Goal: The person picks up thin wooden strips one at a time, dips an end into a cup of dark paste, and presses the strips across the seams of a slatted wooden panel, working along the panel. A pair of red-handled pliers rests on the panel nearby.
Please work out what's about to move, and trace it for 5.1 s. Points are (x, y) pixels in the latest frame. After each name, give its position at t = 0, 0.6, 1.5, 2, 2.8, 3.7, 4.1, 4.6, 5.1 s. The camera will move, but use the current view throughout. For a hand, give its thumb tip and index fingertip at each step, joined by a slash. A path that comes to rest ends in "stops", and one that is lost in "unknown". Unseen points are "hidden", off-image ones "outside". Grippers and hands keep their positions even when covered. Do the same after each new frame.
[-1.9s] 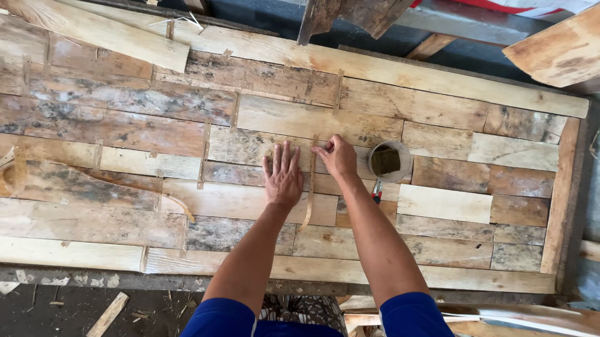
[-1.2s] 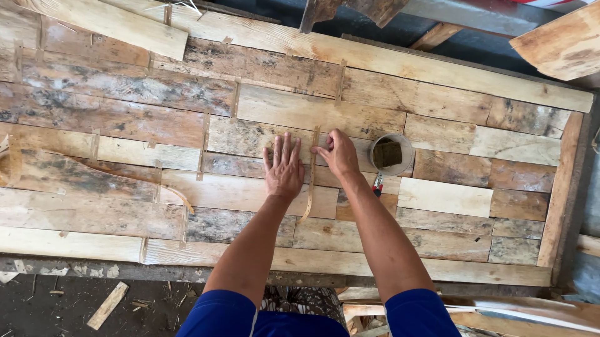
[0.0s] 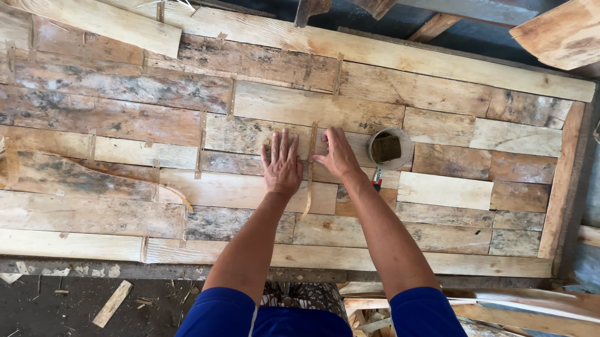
right hand: (308, 159)/(324, 139) (315, 153)/(329, 151) (303, 178)/(323, 163) (303, 187)/(320, 165) (302, 180)/(319, 165) (305, 148)/(322, 150) (303, 131)/(325, 138) (303, 125)/(323, 138) (309, 115)/(317, 131)

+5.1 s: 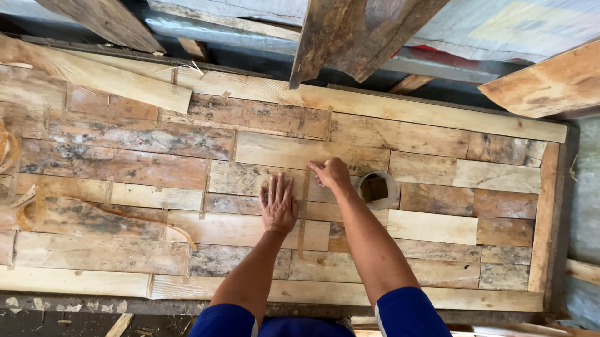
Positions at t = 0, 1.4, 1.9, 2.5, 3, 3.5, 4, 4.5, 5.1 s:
long thin tan strip: (304, 211) (307, 209) (309, 217) (311, 216) (311, 213) (311, 196) (313, 195) (315, 203) (315, 203)
short thin tan strip: hidden hidden hidden hidden hidden hidden hidden (303, 238) (358, 225)
left hand: (294, 199)/(290, 176) (296, 200)/(292, 177) (293, 210)/(289, 195) (307, 248)/(302, 257) (310, 250)/(307, 256) (323, 253)/(317, 253) (320, 263)/(316, 263) (300, 249)/(298, 248) (354, 227)/(351, 227)
right hand: (308, 163)/(316, 176) (303, 228)/(313, 197) (320, 220)/(324, 219) (320, 226)/(321, 223) (304, 226)/(319, 223) (302, 226)/(319, 219) (305, 226)/(321, 219) (315, 232)/(310, 230) (365, 221)/(365, 221)

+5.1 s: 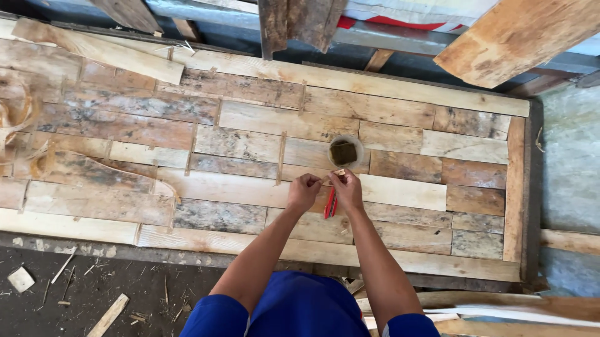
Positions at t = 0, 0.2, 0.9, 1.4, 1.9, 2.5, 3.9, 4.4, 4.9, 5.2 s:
short thin tan strip: (325, 179) (342, 165) (347, 154) (351, 152) (347, 149) (305, 164) (241, 148) stops
left hand: (321, 181)/(320, 182) (332, 170)/(332, 168) (336, 153)/(335, 148) (339, 153)/(338, 144) (343, 157)/(337, 150) (302, 168)/(303, 166) (238, 158)/(237, 161) stops
right hand: (330, 174)/(331, 174) (345, 162)/(345, 163) (345, 154)/(360, 147) (343, 153)/(357, 155) (346, 148)/(358, 152) (358, 145)/(365, 152) (241, 134)/(250, 136) (240, 133)/(250, 135) (240, 136)/(253, 136) (241, 140)/(253, 137)

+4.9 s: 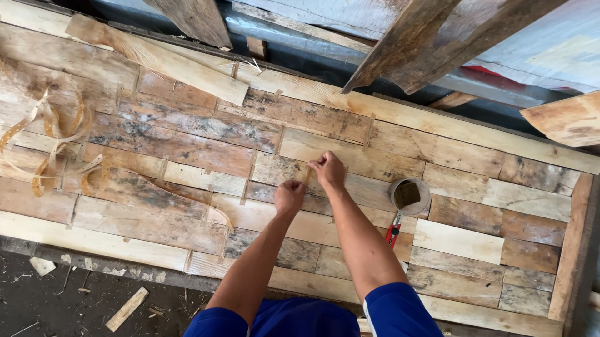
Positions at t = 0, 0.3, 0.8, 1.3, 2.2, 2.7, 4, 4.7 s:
short thin tan strip: (307, 174) (307, 175) (310, 177) (289, 186) (291, 200) (291, 204) (287, 213) (289, 218)
left hand: (303, 184)/(301, 186) (305, 184)/(302, 186) (319, 186)/(317, 187) (293, 188)/(291, 191) (290, 207)/(291, 212) (290, 209)/(290, 213) (287, 217)/(288, 220) (288, 215)/(287, 224)
right hand: (308, 162)/(321, 164) (307, 165)/(320, 164) (306, 164)/(320, 162) (307, 166)/(321, 164) (293, 191)/(305, 193) (291, 197)/(305, 196) (300, 194)/(307, 195) (286, 211)/(301, 213)

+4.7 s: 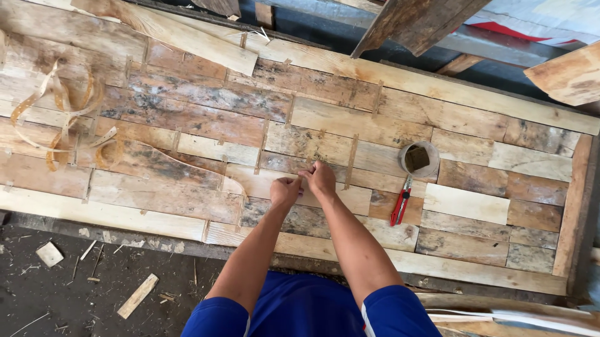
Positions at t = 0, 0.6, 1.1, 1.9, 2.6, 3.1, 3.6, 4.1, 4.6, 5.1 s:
short thin tan strip: (301, 180) (301, 179) (301, 187) (308, 186) (332, 196) (340, 196) (325, 200) (293, 201) stops
left hand: (300, 176)/(299, 185) (301, 181)/(297, 185) (302, 188)/(300, 188) (300, 181)/(304, 187) (327, 188)/(328, 195) (323, 184)/(331, 185) (294, 201)/(290, 196) (282, 213)/(286, 200) (277, 216)/(288, 201) (276, 217)/(288, 201)
right hand: (298, 173)/(313, 174) (297, 176)/(314, 171) (295, 177)/(313, 172) (317, 187)/(312, 184) (334, 198)/(335, 196) (347, 200)/(349, 196) (325, 202)/(329, 199) (294, 201)/(300, 199) stops

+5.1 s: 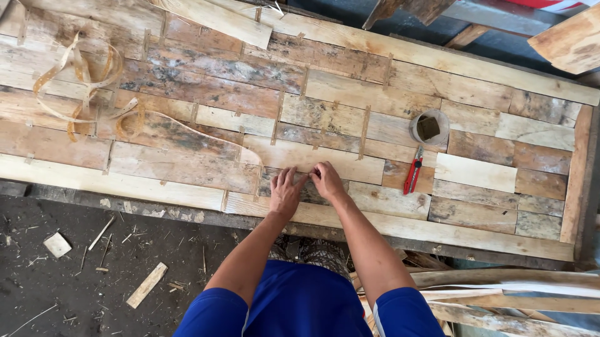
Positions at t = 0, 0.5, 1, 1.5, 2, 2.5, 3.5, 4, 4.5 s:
right hand: (310, 174)/(314, 173) (311, 174)/(314, 172) (307, 171)/(325, 167) (309, 168)/(323, 166) (374, 151)/(379, 149) (403, 143)/(412, 141) (307, 181)/(313, 164) (308, 173)/(312, 164) (313, 190)/(309, 173)

